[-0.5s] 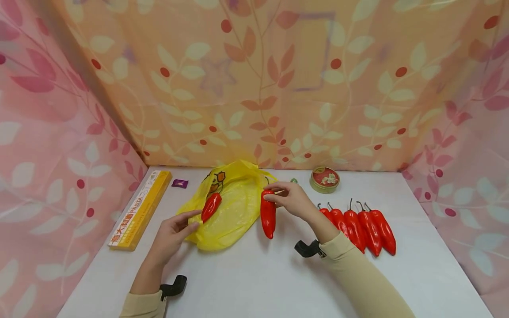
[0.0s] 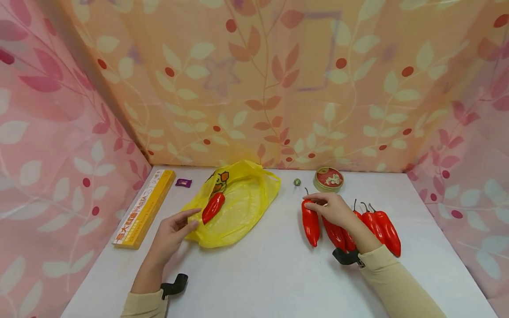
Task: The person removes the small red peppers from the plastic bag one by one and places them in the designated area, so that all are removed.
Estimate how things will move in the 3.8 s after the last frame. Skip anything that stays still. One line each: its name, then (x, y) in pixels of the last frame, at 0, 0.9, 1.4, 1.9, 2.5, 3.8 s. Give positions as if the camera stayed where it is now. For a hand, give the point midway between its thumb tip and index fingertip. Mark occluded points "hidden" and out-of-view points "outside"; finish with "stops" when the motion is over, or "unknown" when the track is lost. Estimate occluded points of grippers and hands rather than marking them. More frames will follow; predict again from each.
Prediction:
red pepper: (311, 223) (320, 232) (318, 224) stops
red pepper: (213, 208) (213, 208) (213, 208) (213, 208) (213, 208) (240, 208)
right hand: (304, 203) (311, 210) (280, 186) (243, 180) (215, 190) (235, 189)

